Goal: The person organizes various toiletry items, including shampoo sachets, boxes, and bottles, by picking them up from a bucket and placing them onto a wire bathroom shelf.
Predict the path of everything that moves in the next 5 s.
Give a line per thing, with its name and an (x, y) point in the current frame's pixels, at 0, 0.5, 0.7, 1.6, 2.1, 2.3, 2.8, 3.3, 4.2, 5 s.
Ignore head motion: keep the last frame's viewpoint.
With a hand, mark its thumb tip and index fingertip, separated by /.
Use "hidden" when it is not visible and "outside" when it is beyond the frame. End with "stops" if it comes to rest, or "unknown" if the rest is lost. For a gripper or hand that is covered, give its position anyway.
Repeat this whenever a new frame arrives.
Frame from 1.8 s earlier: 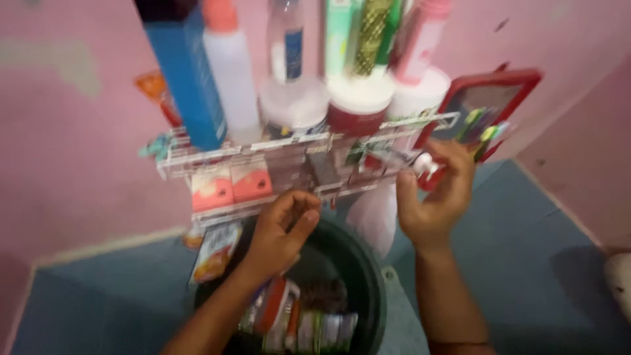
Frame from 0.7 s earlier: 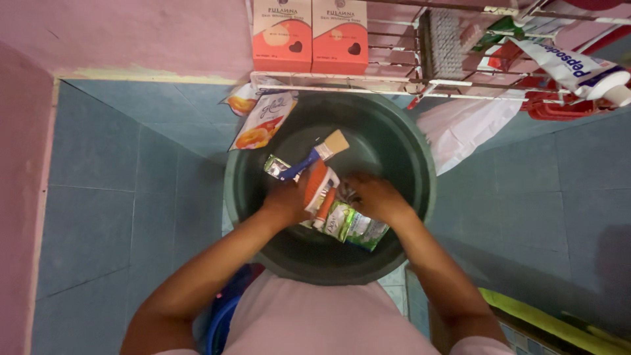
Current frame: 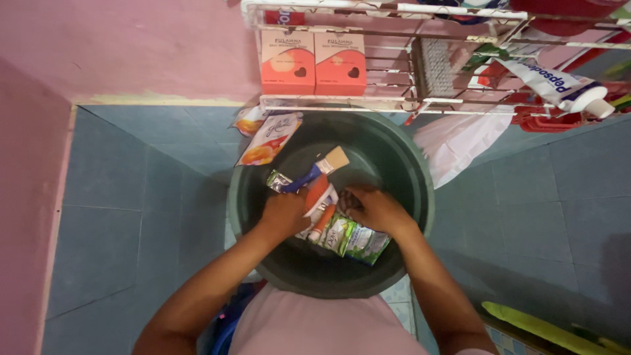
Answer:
white scrub brush with orange bristles: (319, 199) (318, 199) (312, 191) (379, 177) (388, 172) (392, 171) (385, 171) (368, 156) (367, 147) (367, 147)
blue-handled paintbrush: (317, 171) (317, 171) (317, 171) hidden hidden hidden hidden hidden (323, 169) (315, 150)
left hand: (304, 218)/(301, 196) (304, 215)/(300, 196) (312, 199)/(314, 182) (357, 161)/(344, 182) (365, 153)/(348, 178) (367, 153)/(351, 176) (364, 151)/(346, 176) (349, 150)/(345, 165) (299, 184)/(298, 176) (321, 154)/(319, 150)
right hand: (351, 214)/(347, 187) (346, 214)/(341, 193) (337, 217)/(328, 201) (398, 135)/(401, 133) (407, 119)/(406, 122) (414, 117)/(409, 122) (406, 115)/(404, 118) (378, 162)/(382, 155) (355, 201)/(354, 188) (323, 150)/(322, 135)

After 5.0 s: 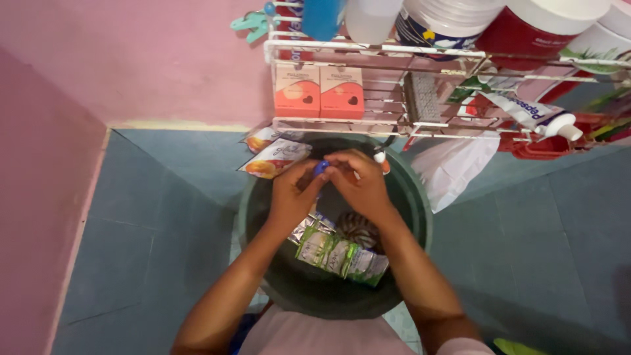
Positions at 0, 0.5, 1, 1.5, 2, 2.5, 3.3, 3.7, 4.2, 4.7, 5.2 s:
white scrub brush with orange bristles: (381, 163) (381, 163) (381, 163) (355, 163) (365, 181) (329, 182) (322, 180) (319, 170) (317, 169) (325, 172) (325, 172)
blue-handled paintbrush: (321, 170) (305, 149) stops
left hand: (327, 174)/(325, 170) (311, 143)/(310, 136) (300, 141)/(297, 136) (329, 184)/(327, 178) (352, 200)/(344, 167) (346, 202)/(323, 169) (338, 199)/(320, 168) (333, 190)/(312, 162) (328, 185)/(309, 161) (306, 206)/(300, 192) (316, 223)/(313, 211)
right hand: (329, 170)/(328, 157) (318, 158)/(319, 143) (384, 151)/(391, 146) (396, 140)/(395, 145) (397, 150)/(397, 149) (356, 144)/(356, 141) (359, 134)/(357, 131) (363, 124)/(359, 119) (363, 130)/(359, 126) (362, 191)/(361, 185) (354, 237)/(350, 228)

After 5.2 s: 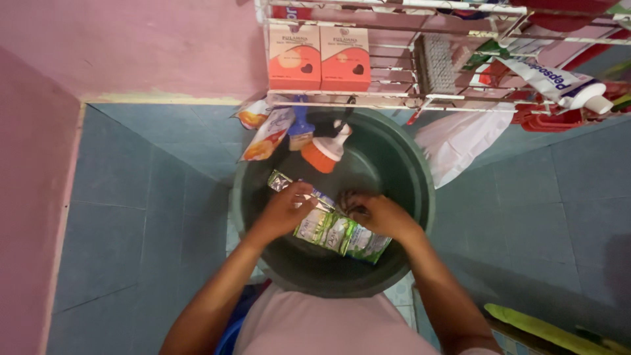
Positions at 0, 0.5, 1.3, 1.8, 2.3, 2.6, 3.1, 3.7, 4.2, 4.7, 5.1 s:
green Dove sachet strip: (333, 232) (330, 231) (324, 237) (321, 226) (327, 194) (331, 193) (308, 138) (307, 134) (303, 134) stops
left hand: (314, 203)/(310, 190) (308, 202)/(307, 190) (308, 207)/(302, 193) (312, 221)/(315, 188) (300, 193)/(309, 182) (311, 145)/(316, 128) (290, 70)/(297, 54) (287, 76)/(288, 58) (290, 82)/(289, 77) (289, 88)/(291, 76) (278, 112)/(282, 119)
right hand: (353, 217)/(349, 208) (345, 231)/(346, 218) (339, 236)/(350, 236) (344, 244)/(358, 248) (360, 226)/(358, 213) (351, 141)/(361, 111) (355, 84)/(350, 58) (359, 83)/(356, 69) (360, 112)/(357, 112) (352, 111)/(345, 114) (350, 118)/(343, 123)

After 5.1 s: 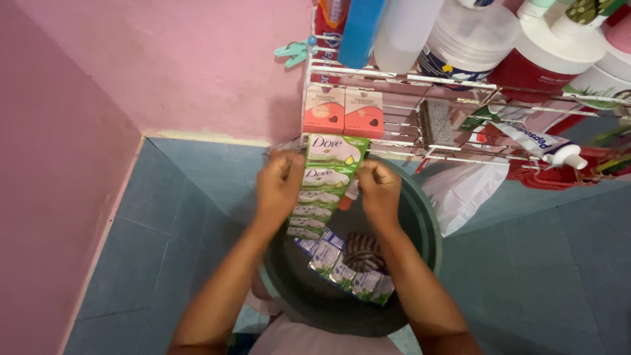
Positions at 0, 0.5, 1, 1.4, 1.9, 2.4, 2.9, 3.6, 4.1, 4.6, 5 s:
green Dove sachet strip: (326, 181) (338, 176) (330, 180) (332, 179) (335, 177) (333, 177) (331, 181) (334, 179) (330, 179) (347, 184) (369, 186)
left hand: (303, 161)/(305, 166) (317, 175)/(319, 172) (314, 149)/(308, 150) (312, 177)/(310, 174) (321, 143)/(318, 141) (316, 164)/(299, 163) (310, 196)/(308, 191) (308, 180)/(298, 160) (323, 185)/(301, 150) (340, 191)/(327, 154) (366, 196)/(354, 155)
right hand: (362, 167)/(356, 171) (356, 171)/(349, 170) (356, 188)/(354, 190) (353, 191)/(353, 194) (355, 198)/(352, 203) (348, 209)/(347, 209) (347, 213)/(348, 208) (364, 179)/(377, 155) (361, 164)/(371, 150) (382, 168)/(392, 156) (402, 172)/(413, 164)

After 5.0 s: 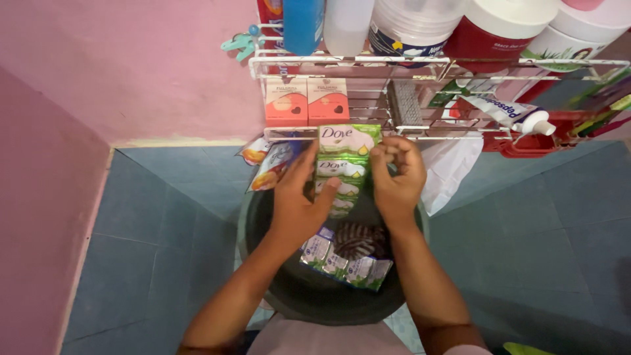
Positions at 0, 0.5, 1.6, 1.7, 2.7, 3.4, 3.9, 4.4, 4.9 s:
green Dove sachet strip: (344, 169) (367, 170) (369, 170) (367, 169) (362, 164) (338, 179) stops
Head & Shoulders sachet strip: (335, 262) (335, 262) (335, 262) (335, 262) (335, 262) (335, 262) (326, 257) (317, 231) (310, 172)
left hand: (335, 180)/(318, 138) (353, 179)/(335, 139) (342, 170)/(346, 154) (342, 171)/(344, 155) (342, 178)/(342, 154) (289, 212)/(301, 208) (289, 219)/(300, 217) (296, 230)/(298, 212) (289, 176)/(293, 169)
right hand: (374, 151)/(384, 142) (394, 152)/(403, 146) (401, 150)/(414, 153) (395, 154)/(407, 154) (395, 153)/(405, 156) (324, 235)/(319, 223) (322, 248)/(316, 237) (329, 220)/(333, 217) (355, 150)/(338, 127)

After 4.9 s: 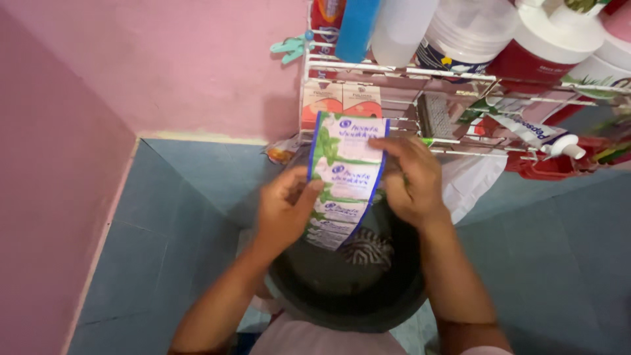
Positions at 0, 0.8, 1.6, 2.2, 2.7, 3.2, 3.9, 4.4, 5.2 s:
Head & Shoulders sachet strip: (343, 182) (340, 180) (341, 179) (341, 179) (333, 186) (333, 187) (332, 184) (331, 188) (333, 183)
left hand: (320, 185)/(323, 178) (299, 159)/(309, 154) (298, 146)/(292, 132) (301, 142)/(314, 138) (302, 149)/(310, 143) (301, 150)/(294, 148) (302, 157)/(298, 153) (300, 170)/(306, 163) (303, 205)/(302, 202)
right hand: (390, 165)/(378, 141) (366, 131)/(359, 124) (366, 141)/(354, 130) (366, 135)/(357, 129) (365, 151)/(353, 134) (368, 149)/(355, 137) (340, 204)/(345, 192) (352, 205)/(351, 200) (364, 144)/(373, 129)

